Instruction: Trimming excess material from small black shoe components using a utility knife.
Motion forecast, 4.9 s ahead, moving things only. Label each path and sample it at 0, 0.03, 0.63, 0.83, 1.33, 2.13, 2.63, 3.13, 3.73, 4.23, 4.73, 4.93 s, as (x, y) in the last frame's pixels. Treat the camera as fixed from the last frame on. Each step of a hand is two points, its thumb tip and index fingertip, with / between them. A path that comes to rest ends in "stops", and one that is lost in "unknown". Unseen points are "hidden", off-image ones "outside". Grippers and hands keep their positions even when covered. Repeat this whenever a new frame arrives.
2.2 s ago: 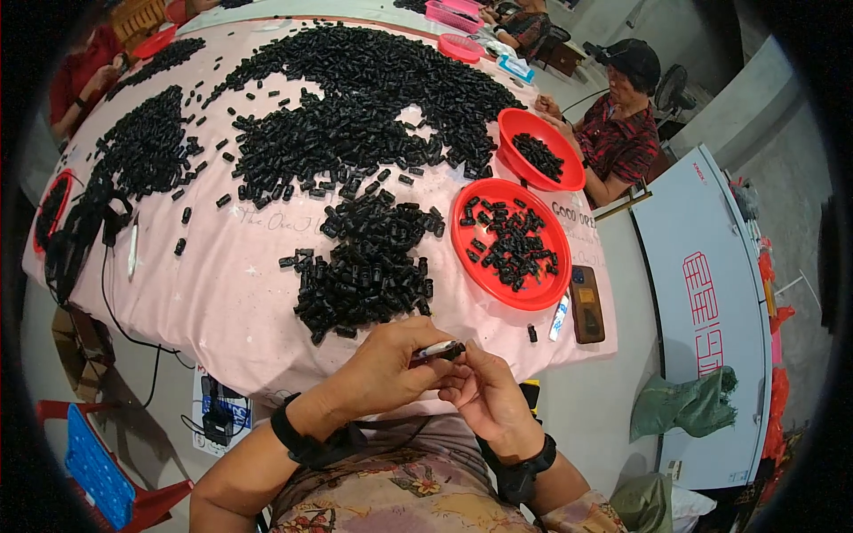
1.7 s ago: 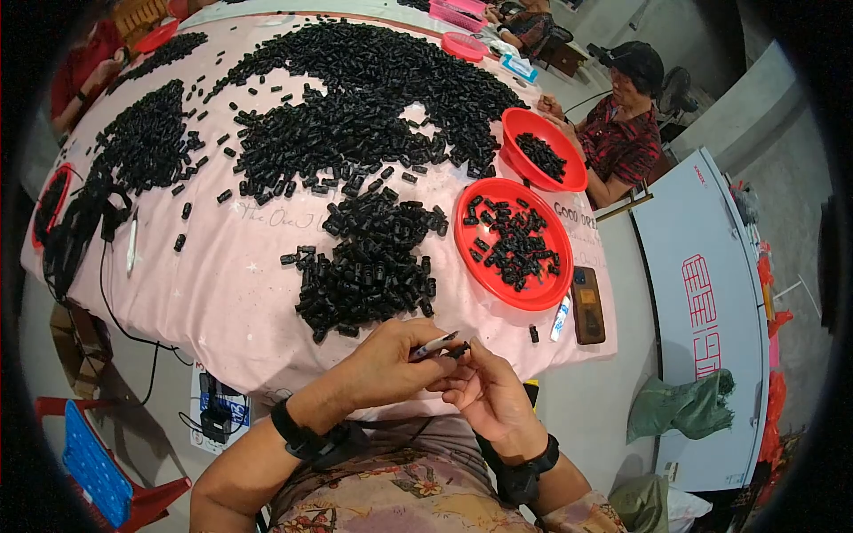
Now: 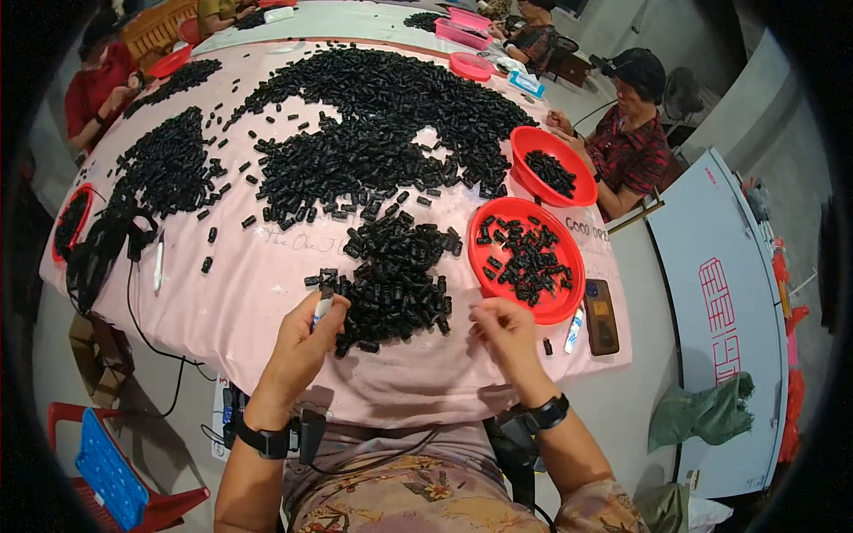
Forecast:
utility knife with white handle: (323, 306) (324, 307) (332, 320) (363, 335) (418, 345) (424, 350) (428, 353) (428, 353) (423, 358) stops
small black shoe component: (444, 325) (444, 325) (452, 322) (453, 338) (451, 354) (449, 359) (452, 360) (452, 361) (447, 362) (449, 366) stops
left hand: (341, 308)/(348, 312) (341, 307)/(349, 312) (354, 327)/(359, 332) (383, 342)/(386, 347) (436, 360)/(439, 359) (442, 364)/(449, 361) (441, 367)/(450, 362) (441, 367)/(450, 364) (440, 374)/(449, 371) (435, 377)/(445, 371) (434, 374)/(440, 377) (441, 371)/(436, 379)
right hand: (481, 309)/(478, 303) (472, 313)/(469, 307) (446, 331)/(450, 315) (457, 335)/(452, 322) (464, 348)/(447, 338) (455, 363)/(447, 340) (460, 361)/(449, 340) (461, 361)/(449, 341) (453, 371)/(447, 344) (450, 375)/(450, 354) (453, 380)/(454, 364) (450, 381)/(452, 366)

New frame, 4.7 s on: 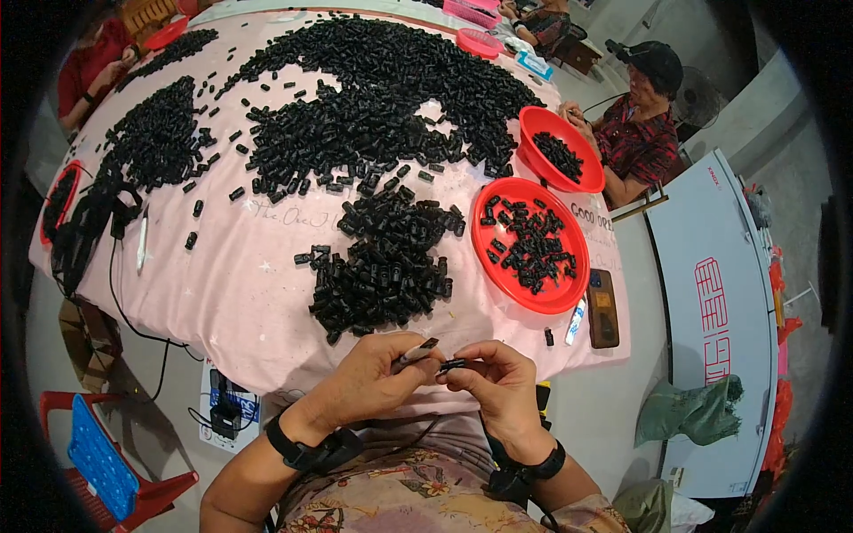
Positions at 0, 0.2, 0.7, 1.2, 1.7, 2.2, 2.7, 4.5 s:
utility knife with white handle: (418, 352) (421, 348) (418, 340) (419, 339) (432, 340) (436, 341) (417, 329) (422, 335)
small black shoe component: (452, 365) (454, 364) (450, 362) (449, 357) (453, 350) (457, 348) (447, 350) (455, 362)
left hand: (435, 366)/(440, 368) (442, 363)/(436, 370) (437, 356)/(435, 364) (438, 355)/(444, 347) (452, 361)/(450, 340) (447, 353)/(449, 344) (437, 347)/(440, 339) (443, 353)/(450, 347)
right hand: (454, 372)/(455, 354) (450, 372)/(453, 356) (449, 370)/(454, 356) (462, 356)/(457, 350) (474, 338)/(464, 348) (472, 335)/(462, 347) (455, 358)/(451, 345) (458, 374)/(459, 345)

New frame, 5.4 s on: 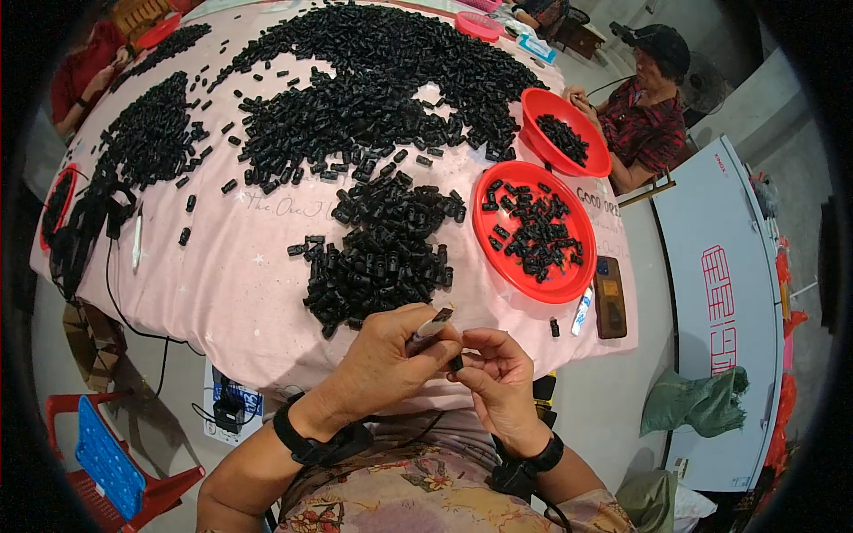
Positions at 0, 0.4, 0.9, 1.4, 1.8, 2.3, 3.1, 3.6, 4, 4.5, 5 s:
utility knife with white handle: (431, 328) (420, 322) (415, 325) (422, 331) (427, 337) (431, 342) (463, 352) (469, 357) stops
small black shoe component: (456, 361) (460, 356) (473, 346) (485, 348) (490, 344) (496, 346) (497, 348) (493, 348) stops
left hand: (451, 347)/(450, 342) (440, 338)/(439, 335) (435, 340)/(435, 339) (439, 346)/(440, 346) (444, 349)/(446, 347) (442, 350)/(433, 350) (452, 361)/(467, 336) (461, 368)/(474, 340) stops
right hand: (459, 374)/(466, 332) (462, 371)/(467, 331) (473, 360)/(476, 327) (491, 342)/(488, 333) (503, 339)/(495, 329) (507, 339)/(501, 331) (497, 361)/(500, 329) (489, 362)/(495, 327) (477, 372)/(486, 326) stops

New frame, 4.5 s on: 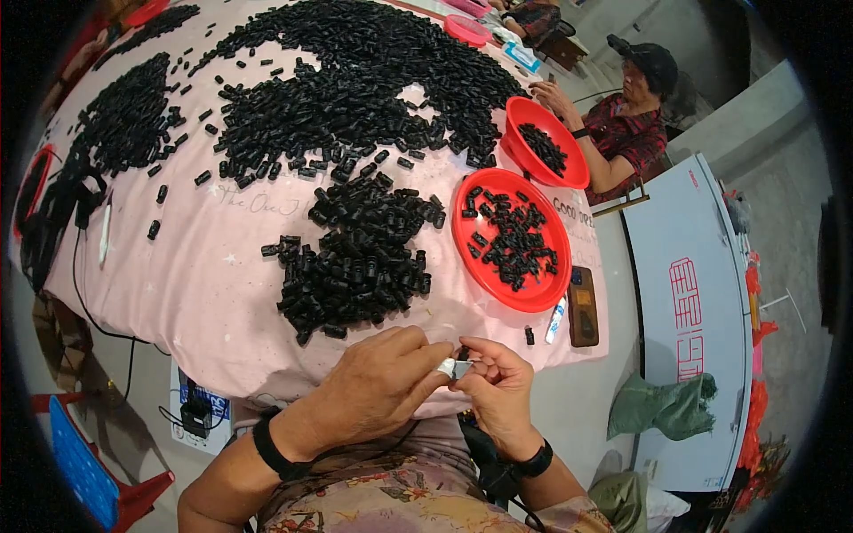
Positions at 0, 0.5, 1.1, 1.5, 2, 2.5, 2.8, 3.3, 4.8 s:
utility knife with white handle: (449, 366) (453, 369) (452, 370) (455, 370) (448, 359) (418, 340) (381, 319) (334, 299) (356, 318)
small black shoe component: (462, 357) (467, 359) (469, 358) (471, 360) (471, 365) (475, 358) (478, 349) (497, 306) (503, 334)
left hand: (440, 379)/(453, 345) (444, 381)/(456, 348) (443, 383)/(457, 349) (444, 383)/(457, 350) (439, 371)/(450, 340) (412, 348)/(419, 325) (375, 328)/(382, 308) (332, 306)/(338, 292) (349, 325)/(359, 316)
right hand: (454, 382)/(461, 339) (458, 379)/(466, 340) (460, 379)/(469, 339) (462, 381)/(470, 341) (463, 379)/(470, 344) (466, 372)/(475, 341) (479, 344)/(481, 332) (510, 296)/(497, 291) (494, 350)/(505, 317)

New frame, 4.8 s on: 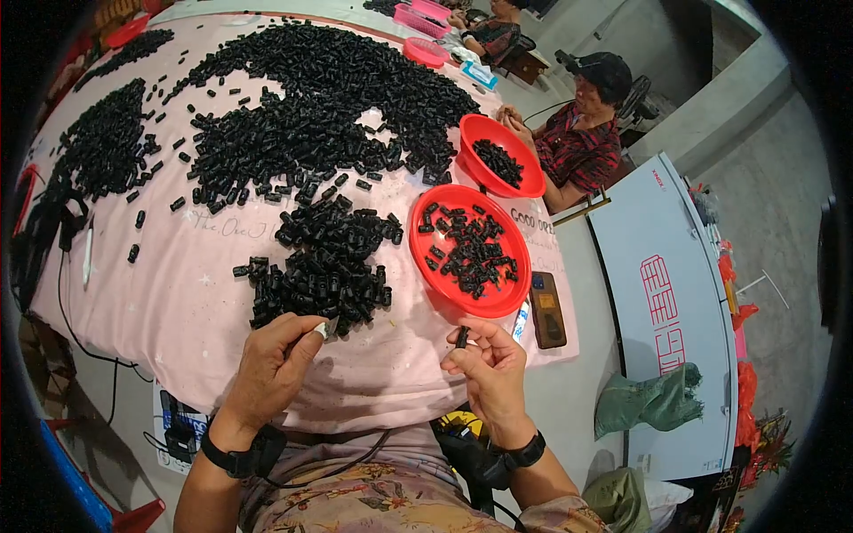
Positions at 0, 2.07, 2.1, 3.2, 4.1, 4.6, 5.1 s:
small black shoe component: (386, 297) (386, 297) (386, 297) (386, 298) (404, 336) (410, 341) (413, 339)
right hand: (455, 353)/(463, 321) (472, 338)/(459, 330) (472, 338)/(459, 329) (393, 312)/(394, 282) (406, 351)/(407, 321) (414, 346)/(413, 328) (426, 335)/(420, 324)

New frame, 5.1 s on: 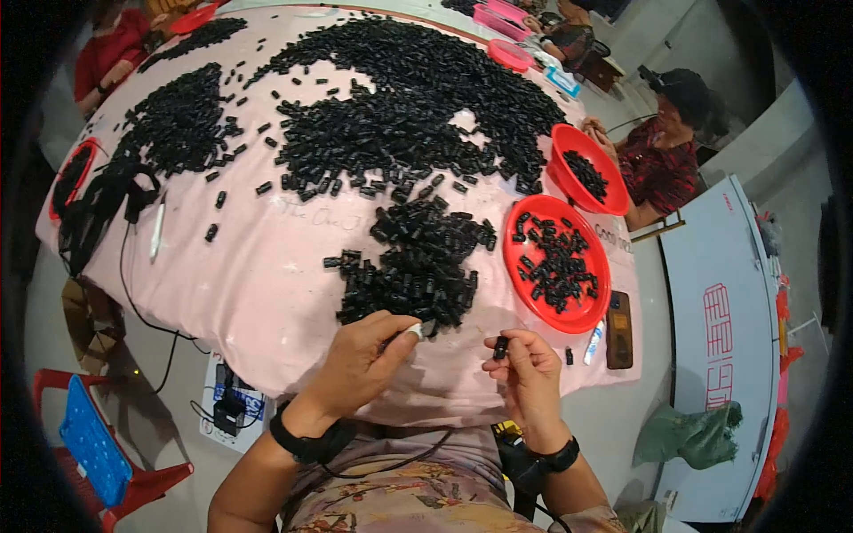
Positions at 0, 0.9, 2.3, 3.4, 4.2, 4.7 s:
utility knife with white handle: (414, 329) (422, 326) (428, 355) (435, 354) (454, 378) (454, 379)
small black shoe component: (500, 348) (476, 356) (464, 364) (459, 370) (464, 372) (465, 373)
left hand: (410, 337)/(415, 326) (419, 332)/(421, 317) (435, 366)/(436, 345) (435, 362)/(441, 347) (443, 381)/(453, 368) (445, 382)/(452, 371)
right hand: (509, 344)/(504, 333) (484, 355)/(484, 333) (461, 380)/(463, 344) (455, 389)/(456, 349) (464, 390)/(462, 348) (462, 395)/(462, 352)

